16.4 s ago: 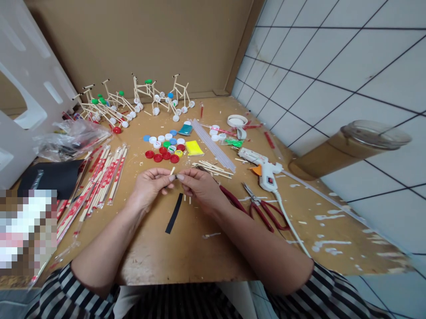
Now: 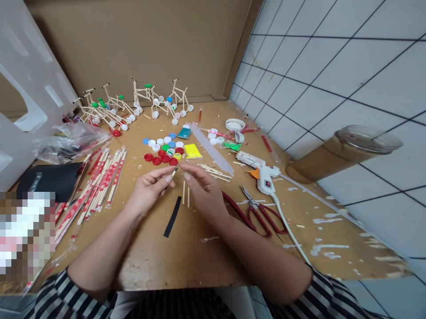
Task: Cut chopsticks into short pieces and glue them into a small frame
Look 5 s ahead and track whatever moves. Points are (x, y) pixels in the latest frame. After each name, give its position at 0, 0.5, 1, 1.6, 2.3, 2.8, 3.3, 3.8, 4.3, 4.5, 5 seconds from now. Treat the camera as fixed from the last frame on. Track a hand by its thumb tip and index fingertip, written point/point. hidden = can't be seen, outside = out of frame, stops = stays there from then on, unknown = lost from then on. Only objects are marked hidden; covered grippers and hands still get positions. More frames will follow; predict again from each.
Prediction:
short chopstick piece with black tip: (172, 175) (170, 173) (170, 173) (169, 173) (171, 175) (171, 176) (170, 175) (173, 178) (177, 183) (175, 180) (177, 184)
small black tape piece: (176, 168) (173, 167) (173, 168) (173, 168) (174, 171) (175, 171) (174, 169) (178, 173) (180, 175) stops
left hand: (177, 175)/(176, 166) (175, 173)/(174, 166) (175, 175)/(174, 168) (174, 174)/(174, 167) (175, 177)/(175, 170) (176, 175)/(176, 171) (173, 173)/(174, 169) (177, 177)/(177, 174) (182, 183)/(180, 181) (178, 179)/(176, 179) (179, 182)/(177, 183)
right hand: (185, 173)/(179, 166) (179, 181)/(171, 171) (186, 177)/(175, 166) (183, 182)/(171, 169) (184, 180)/(169, 167) (185, 177)/(177, 163) (185, 181)/(169, 168) (180, 176)/(174, 167) (179, 176)/(179, 177) (182, 174)/(178, 169) (182, 180)/(179, 180)

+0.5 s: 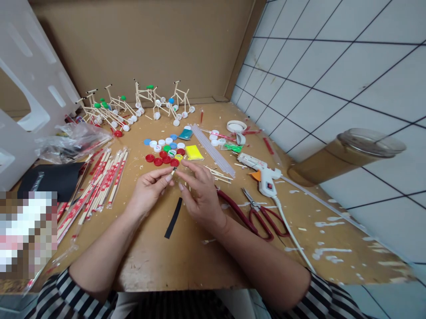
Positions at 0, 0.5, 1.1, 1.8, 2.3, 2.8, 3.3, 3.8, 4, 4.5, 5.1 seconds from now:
short chopstick piece with black tip: (172, 175) (172, 175) (171, 174) (172, 176) (173, 177) (171, 176) (175, 179) (179, 184) stops
small black tape piece: (175, 168) (175, 169) (175, 169) (176, 173) (177, 173) (175, 170) (180, 175) (181, 176) (182, 177) (183, 178) (185, 180)
left hand: (176, 175)/(175, 168) (177, 176)/(175, 169) (175, 175)/(175, 168) (176, 178)/(177, 172) (178, 176)/(177, 172) (175, 175)/(176, 171) (179, 178)/(179, 175) (184, 184)/(181, 182) (180, 180)/(178, 181) (181, 183)/(179, 185) (181, 183)/(178, 181)
right hand: (181, 183)/(172, 172) (187, 179)/(177, 167) (184, 183)/(172, 170) (185, 181)/(171, 169) (187, 179)/(178, 164) (186, 183)/(170, 169) (182, 178)/(176, 169) (181, 177)/(180, 179) (184, 176)/(179, 170) (184, 181)/(181, 181) (184, 182)/(182, 178)

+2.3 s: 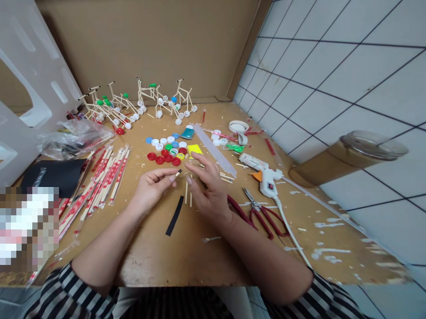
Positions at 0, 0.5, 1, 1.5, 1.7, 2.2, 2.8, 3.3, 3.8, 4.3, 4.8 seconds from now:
short chopstick piece with black tip: (176, 175) (174, 174) (178, 178) (181, 183) (179, 180) (181, 184) (182, 181) (184, 183) (180, 179) (184, 170) (183, 171)
small black tape piece: (180, 171) (178, 169) (183, 173) (184, 175) (185, 175) (186, 177) (188, 178) (187, 177) (186, 176) hidden hidden
left hand: (181, 175)/(180, 171) (178, 173)/(178, 169) (182, 177)/(181, 174) (187, 183)/(184, 180) (183, 179)/(181, 179) (184, 182)/(182, 183) (184, 182)/(181, 180) (185, 184)/(182, 182) (184, 178)/(179, 179) (173, 166)/(175, 167) (178, 174)/(173, 168)
right hand: (190, 177)/(182, 163) (189, 181)/(174, 167) (185, 176)/(179, 167) (184, 176)/(183, 177) (187, 174)/(182, 169) (187, 180)/(184, 180) (187, 180)/(185, 176) (185, 179)/(187, 183) (186, 177)/(182, 171) (193, 166)/(194, 168) (190, 166)/(191, 173)

